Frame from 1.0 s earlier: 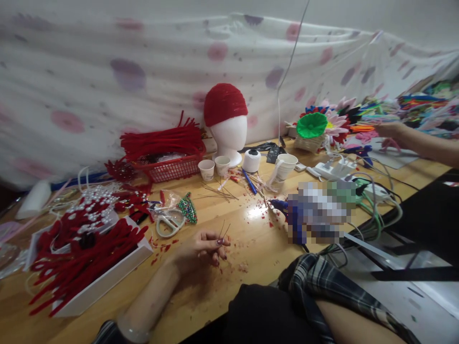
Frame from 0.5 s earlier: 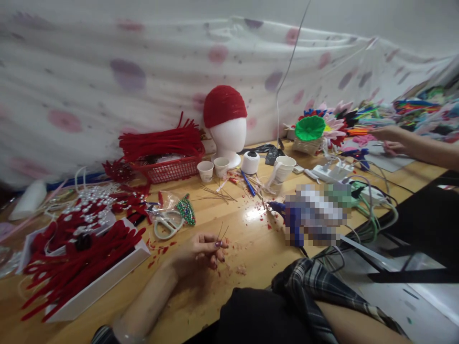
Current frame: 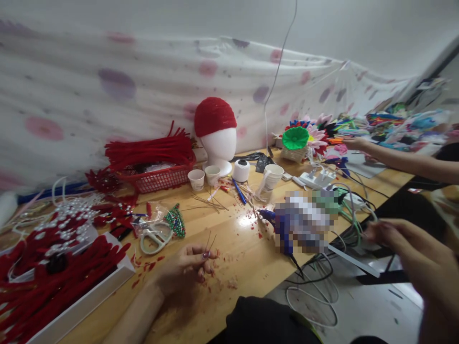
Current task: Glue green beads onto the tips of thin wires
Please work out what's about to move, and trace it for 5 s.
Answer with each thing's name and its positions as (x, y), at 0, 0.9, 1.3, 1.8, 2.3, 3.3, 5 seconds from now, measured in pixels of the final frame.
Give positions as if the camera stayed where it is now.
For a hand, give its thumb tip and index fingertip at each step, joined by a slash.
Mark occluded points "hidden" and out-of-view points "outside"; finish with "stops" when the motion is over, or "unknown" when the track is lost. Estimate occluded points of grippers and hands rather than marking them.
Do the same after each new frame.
pair of thin wires: (209, 247) (207, 245) (207, 246) (208, 245) (207, 245) (206, 244) (192, 251)
smartphone: hidden (302, 206) (303, 206) (307, 233) (315, 213) (309, 211) (309, 211)
left hand: (210, 256)/(214, 258) (209, 252)/(211, 255) (211, 253)/(213, 256) (211, 253)/(212, 255) (211, 253)/(212, 256) (211, 250)/(213, 252) (174, 260)/(188, 242)
right hand: (359, 218)/(353, 215) (299, 206)/(308, 190) (299, 206)/(308, 194) (299, 239)/(316, 222) (310, 219)/(326, 214) (336, 236)/(349, 232) unknown

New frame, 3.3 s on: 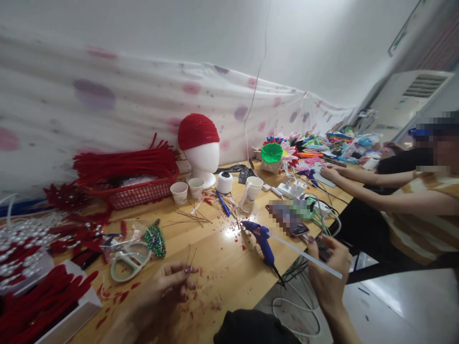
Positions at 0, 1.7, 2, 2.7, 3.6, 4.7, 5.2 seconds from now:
pair of thin wires: (189, 262) (173, 272) (173, 273) (172, 273) (173, 275) (173, 274) (163, 262)
blue hot glue gun: (259, 235) hidden (228, 265) (232, 265) (225, 266) (228, 269) (263, 224)
left hand: (194, 269)/(196, 270) (153, 285)/(169, 261) (152, 287)/(171, 262) (155, 277)/(171, 263) (157, 282)/(174, 265) (155, 280)/(172, 266) (156, 267)/(166, 253)

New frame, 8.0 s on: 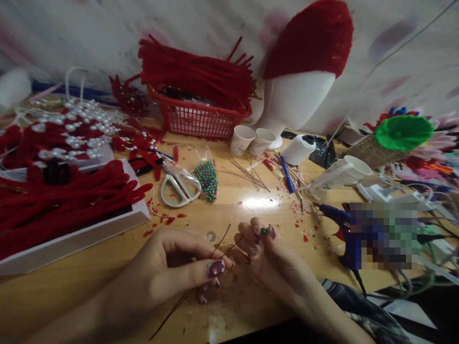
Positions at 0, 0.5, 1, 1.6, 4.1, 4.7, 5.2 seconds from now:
pair of thin wires: (213, 260) (222, 278) (223, 283) (224, 281) (219, 237) stops
blue hot glue gun: (349, 226) (349, 226) (349, 226) (349, 226) (349, 226) (345, 257) (305, 263)
green bead: (264, 231) (260, 259) (265, 269) (260, 271) (240, 234) stops
left hand: (223, 265)/(232, 270) (232, 289)/(236, 298) (232, 301)/(233, 307) (230, 304)/(231, 306) (206, 243)/(225, 233) (198, 245)/(217, 228) (204, 246)/(220, 232)
right hand: (269, 233)/(262, 238) (261, 258)/(253, 253) (268, 269)/(259, 263) (265, 272)/(253, 268) (345, 240)/(350, 247) (355, 259)/(317, 261) (307, 273)/(291, 278)

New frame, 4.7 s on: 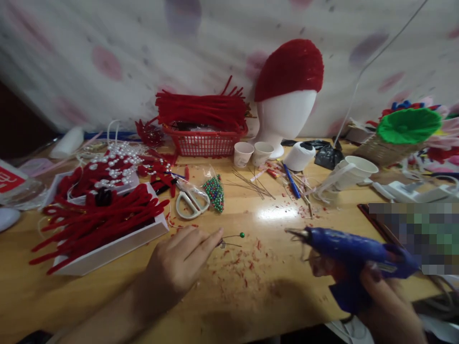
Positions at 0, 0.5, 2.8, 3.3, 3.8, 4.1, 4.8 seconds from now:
blue hot glue gun: (350, 256) (308, 263) (310, 269) (312, 268) (311, 269) (314, 270) (310, 267)
right hand: (356, 256)/(326, 264) (307, 271)/(299, 281) (312, 282)/(296, 280) (318, 279)/(297, 263) (313, 283)/(296, 265) (317, 283)/(298, 266) (317, 280)/(292, 267)

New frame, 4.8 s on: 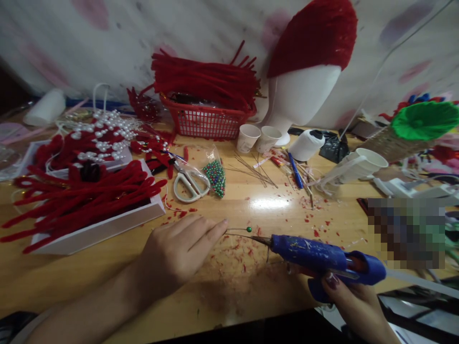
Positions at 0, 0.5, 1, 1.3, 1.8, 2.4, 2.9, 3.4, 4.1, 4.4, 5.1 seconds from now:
pair of thin wires: (229, 231) (231, 233) (230, 228) (224, 220) (212, 211) (210, 201) (212, 198) (213, 198) (214, 199) (215, 200) (210, 202)
blue hot glue gun: (319, 258) (323, 257) (383, 224) (372, 232) stops
green bead: (249, 229) (250, 231) (248, 228) (244, 215) (230, 202) (227, 191) stops
clear bag of green beads: (214, 174) (214, 174) (214, 174) (214, 174) (214, 174) (216, 178) (201, 167) (201, 167) (217, 177) (214, 176) (211, 173)
left hand: (214, 233)/(228, 224) (211, 237)/(228, 227) (210, 232)/(230, 224) (215, 223)/(231, 220) (203, 220)/(219, 213) (206, 211)/(219, 207) (207, 210)/(218, 208) (209, 207)/(219, 206) (208, 207)/(220, 208) (209, 208)/(221, 209) (206, 207)/(217, 203)
right hand: (320, 269)/(293, 255) (322, 269)/(301, 265) (358, 215)/(350, 221) (371, 300)/(374, 315) (201, 140)/(196, 145) (202, 169)/(205, 165) (207, 134)/(199, 134) (197, 125)/(201, 137) (205, 170)/(208, 166) (198, 167)/(203, 165) (276, 184)/(268, 196)

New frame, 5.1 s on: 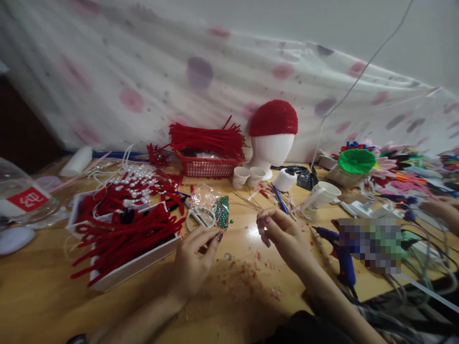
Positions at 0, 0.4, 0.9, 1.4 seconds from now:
pair of thin wires: (222, 232) (234, 243) (238, 249) (237, 250)
green bead: (232, 222) (245, 237) (249, 243) (246, 243)
left hand: (220, 236)/(226, 232) (219, 256)/(235, 235) (225, 266)/(238, 244) (225, 267)/(235, 247)
right hand: (264, 216)/(261, 225) (262, 247)/(259, 241) (258, 250)/(257, 244) (257, 251)/(254, 246)

